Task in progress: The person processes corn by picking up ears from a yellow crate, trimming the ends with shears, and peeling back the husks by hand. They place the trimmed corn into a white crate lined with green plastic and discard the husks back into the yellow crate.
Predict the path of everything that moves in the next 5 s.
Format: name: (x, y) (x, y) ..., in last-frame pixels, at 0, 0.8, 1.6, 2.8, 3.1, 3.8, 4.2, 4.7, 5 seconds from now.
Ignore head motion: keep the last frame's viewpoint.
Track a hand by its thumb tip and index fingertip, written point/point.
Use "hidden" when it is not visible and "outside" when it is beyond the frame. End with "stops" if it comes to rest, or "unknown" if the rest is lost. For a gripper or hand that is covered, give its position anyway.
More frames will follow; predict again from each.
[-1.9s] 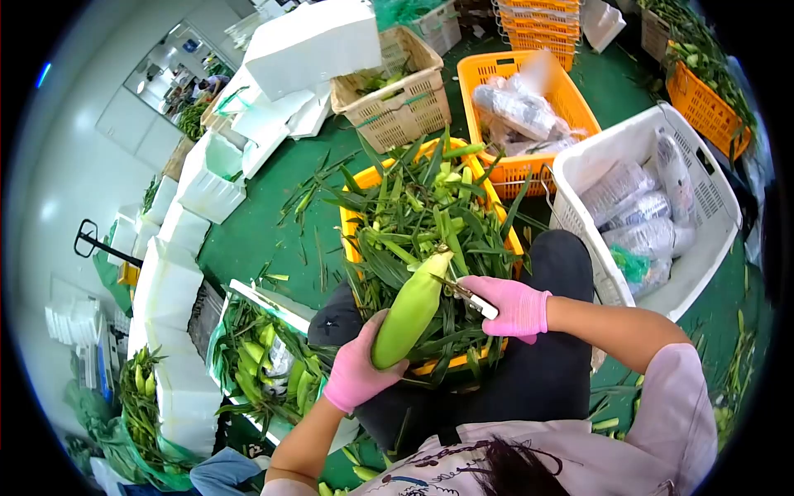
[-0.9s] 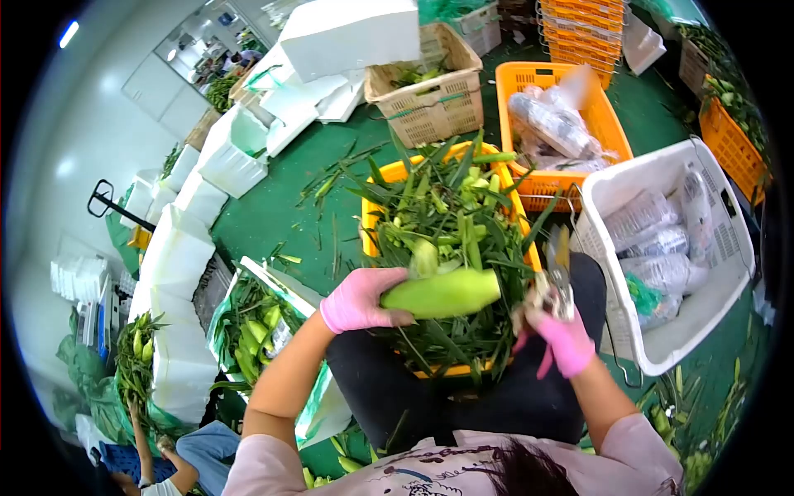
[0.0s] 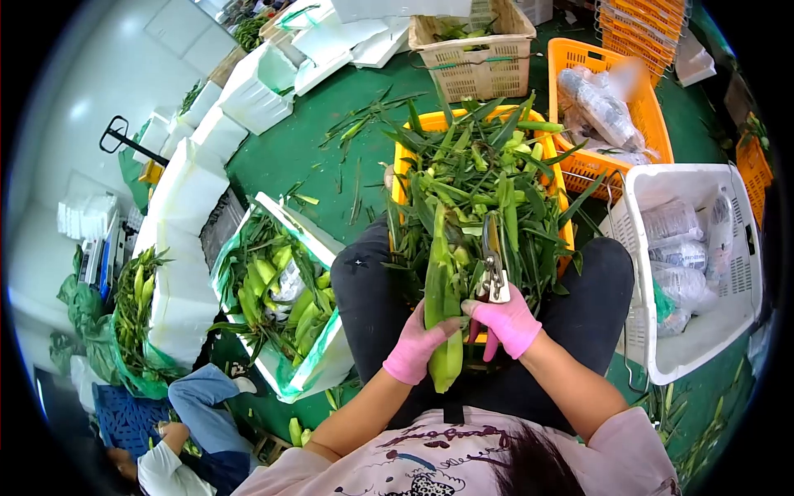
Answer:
pruning shears with pink handles: (493, 267) (461, 245) (503, 237) (537, 290) (516, 304) (518, 352) (504, 316) (492, 231) (474, 277)
ear of corn in green husk: (443, 304) (429, 306) (389, 278) (454, 320) (460, 329) (435, 337) (410, 371) outside hidden
left hand: (456, 324)/(448, 290) (427, 314)/(435, 287) (396, 283)/(384, 255) (458, 339)/(456, 296) (455, 325)/(454, 293) (439, 366)/(455, 311) (392, 352)/(438, 360) outside (274, 442)/(273, 441)
right hand: (465, 309)/(471, 295) (440, 280)/(448, 260) (494, 256)/(506, 215) (510, 334)/(501, 319) (489, 347)/(483, 325) (498, 380)/(506, 322) (486, 347)/(482, 326) (478, 253)/(485, 225) (461, 293)/(465, 248)

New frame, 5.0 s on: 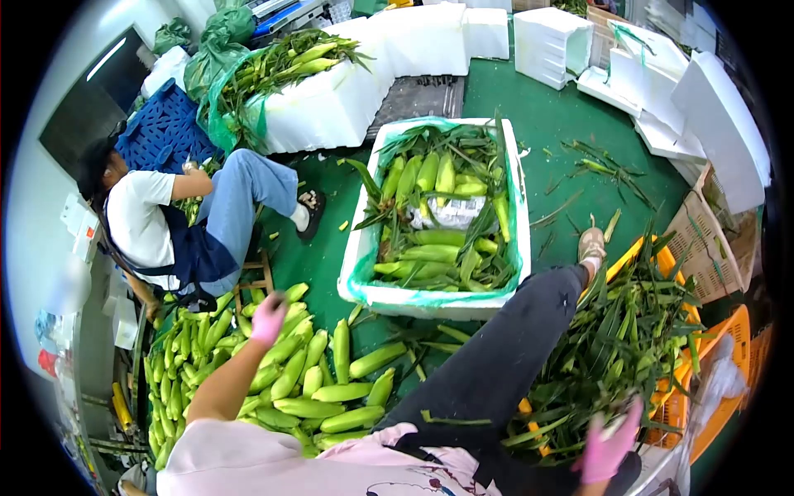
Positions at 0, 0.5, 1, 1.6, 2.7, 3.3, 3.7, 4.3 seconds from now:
pruning shears with pink handles: (617, 418) (564, 428) (652, 401) (583, 482) (565, 468) (591, 482) (630, 414) (638, 465)
ear of corn in green husk: (445, 175) (454, 164) (508, 301) (569, 461) (626, 373) (591, 395) (581, 417) (631, 455)
left hand: (285, 308)/(284, 304) (456, 186)/(444, 168) (464, 282)/(508, 298) (563, 434)/(561, 439) (610, 317)/(613, 323) (593, 348)/(605, 386) (576, 404)/(580, 398) (594, 444)/(632, 421)
right hand: (603, 418)/(631, 393) (556, 436)/(546, 422) (633, 415)/(634, 384) outside/(587, 457) (543, 476)/(574, 451) outside/(557, 473) (622, 426)/(617, 413) (616, 470)/(623, 454)

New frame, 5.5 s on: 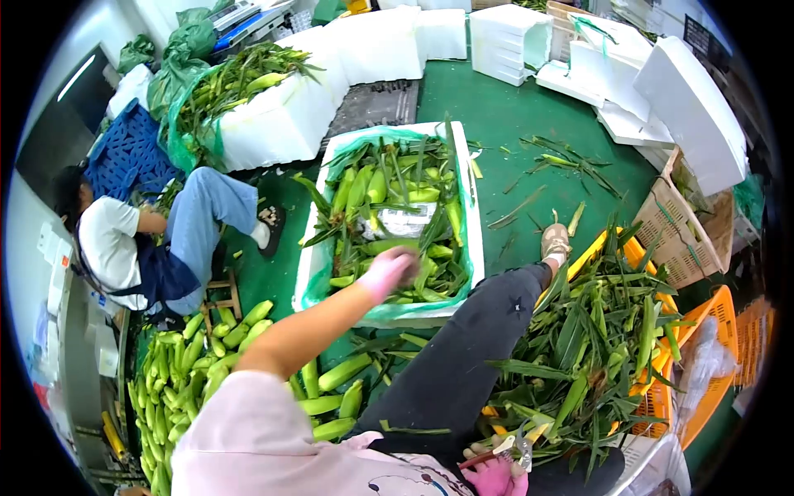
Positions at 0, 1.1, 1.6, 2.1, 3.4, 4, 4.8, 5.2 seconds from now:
pruning shears with pink handles: (519, 451) (533, 480) (560, 480) (550, 489) (582, 468) (604, 495) (621, 482) (695, 448)
leafy ear of corn: (454, 221) (544, 367) (560, 460) (637, 398) (558, 388) (569, 474) (571, 458) (649, 428)
left hand: (411, 261)/(416, 260) (522, 388)/(539, 334) (530, 456)/(538, 435) (634, 388)/(639, 363) (550, 324)/(559, 334) (561, 448)/(579, 424) (533, 485)/(564, 470) (519, 446)/(539, 409)
right hand: (494, 462)/(484, 439) (501, 494)/(540, 449) (539, 494)/(564, 457) outside/(546, 474) (552, 480)/(560, 454) outside/(581, 483) outside/(600, 469) (679, 447)/(684, 425)

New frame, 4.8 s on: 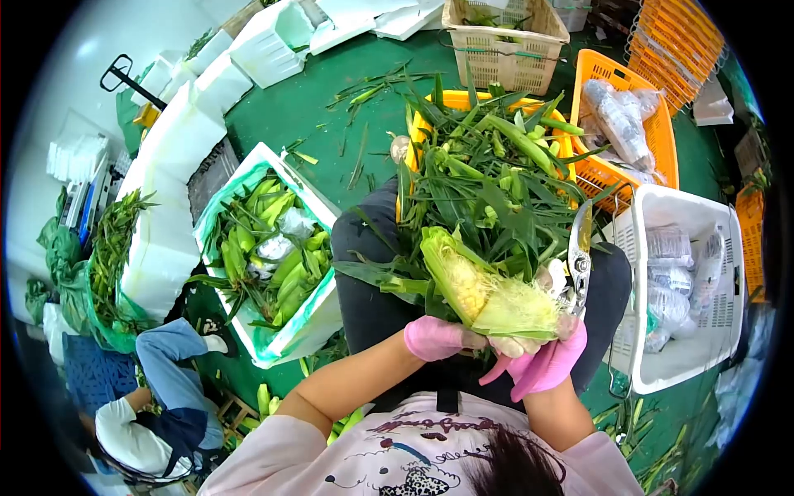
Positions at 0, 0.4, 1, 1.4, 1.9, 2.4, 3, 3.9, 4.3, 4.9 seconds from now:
pruning shears with pink handles: (578, 267) (619, 160) (457, 170) (472, 341) (471, 327) (509, 287) (543, 312) (551, 327) (571, 295) (545, 289)
leafy ear of corn: (471, 291) (526, 197) hidden hidden hidden hidden hidden hidden hidden hidden
long ear of corn in green husk: hidden hidden (204, 262) (227, 252) (245, 286) (453, 239) (515, 250) (543, 263) (533, 243) (517, 245)
left hand: (478, 342)/(515, 304) (453, 320)/(446, 278) (254, 300)/(255, 293) (257, 244)/(241, 247) (245, 274)/(270, 262) (448, 293)/(427, 227) (477, 291)/(475, 238) (498, 291)/(505, 244) (493, 287)/(510, 234) (485, 288)/(502, 230)
right hand: (556, 321)/(535, 275) (590, 178)/(571, 157) (432, 129)/(416, 133) (432, 326)/(425, 323) (455, 363)/(442, 335) (485, 330)/(511, 263) (526, 351)/(516, 331) (529, 377)/(520, 315) (550, 345)/(542, 318) (523, 335)/(524, 299)

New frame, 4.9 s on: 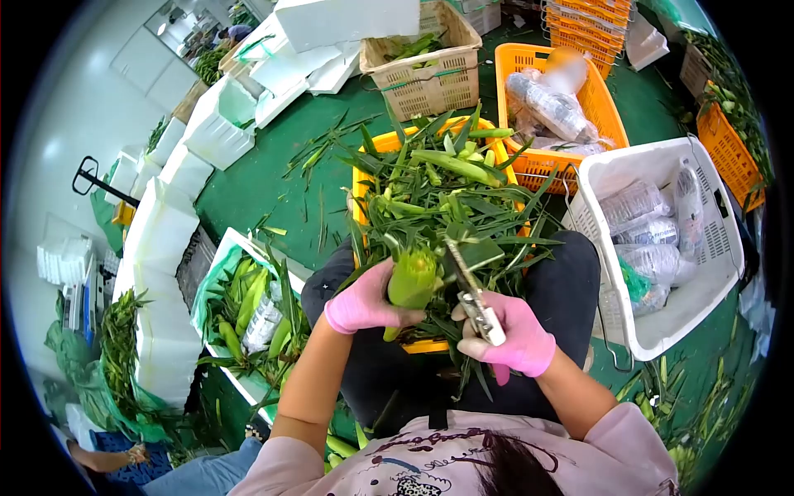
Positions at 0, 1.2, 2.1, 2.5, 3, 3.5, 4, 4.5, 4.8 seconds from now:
pruning shears with pink handles: (476, 306) (438, 391) (417, 276) (429, 254) (405, 278) (378, 304) (388, 251) (398, 198) (404, 169)
long ear of corn in green husk: (411, 284) (366, 330) (363, 340) (297, 391) (283, 403) (312, 354) hidden hidden hidden
left hand: (417, 321)/(425, 265) (351, 282)/(389, 285) (384, 345)/(381, 313) (288, 384)/(319, 366) (306, 400)/(315, 379) (368, 359)/(335, 327) (313, 452)/(308, 449) (318, 470)/(301, 468) (243, 430)/(223, 421)
right hand: (463, 354)/(460, 321) (443, 412)/(422, 389) (406, 312)/(404, 290) (432, 297)/(431, 279) (455, 321)/(463, 313) (361, 338)/(367, 325) (434, 180)/(452, 177) (437, 198)/(450, 187) (411, 168)/(393, 172)

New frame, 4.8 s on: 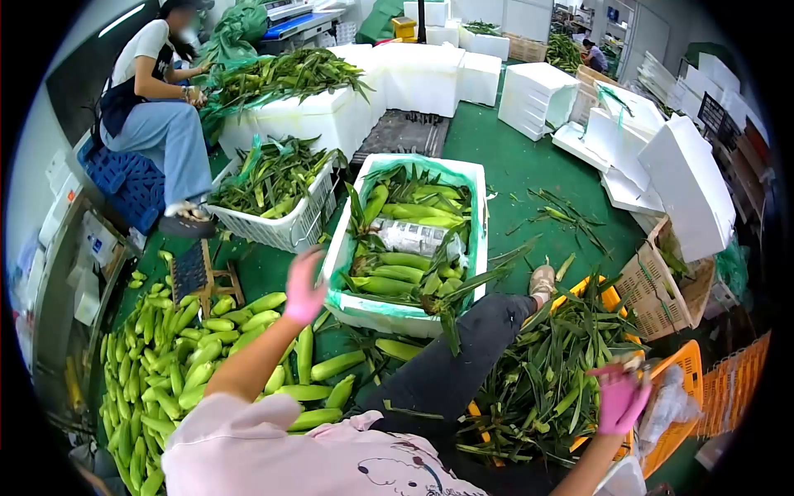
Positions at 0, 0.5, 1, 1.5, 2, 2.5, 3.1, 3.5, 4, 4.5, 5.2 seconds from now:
pruning shears with pink handles: (636, 368) (597, 399) (555, 424) (513, 444) (569, 436) (558, 449) (552, 449) (534, 442) (515, 437) (510, 443) (521, 455)
short leafy ear of corn: (373, 205) (373, 205) (405, 229) (444, 259) (568, 352) (566, 364) (709, 279) hidden hidden hidden hidden
small clear plastic ice pack: (457, 246) (457, 246) (457, 246) (457, 246) (457, 246) (457, 246) (457, 246) (457, 246) hidden hidden (592, 187)
left hand: (322, 280)/(323, 257) (386, 225)/(384, 214) unknown
right hand: (640, 375)/(631, 359) (478, 422)/(473, 418) unknown

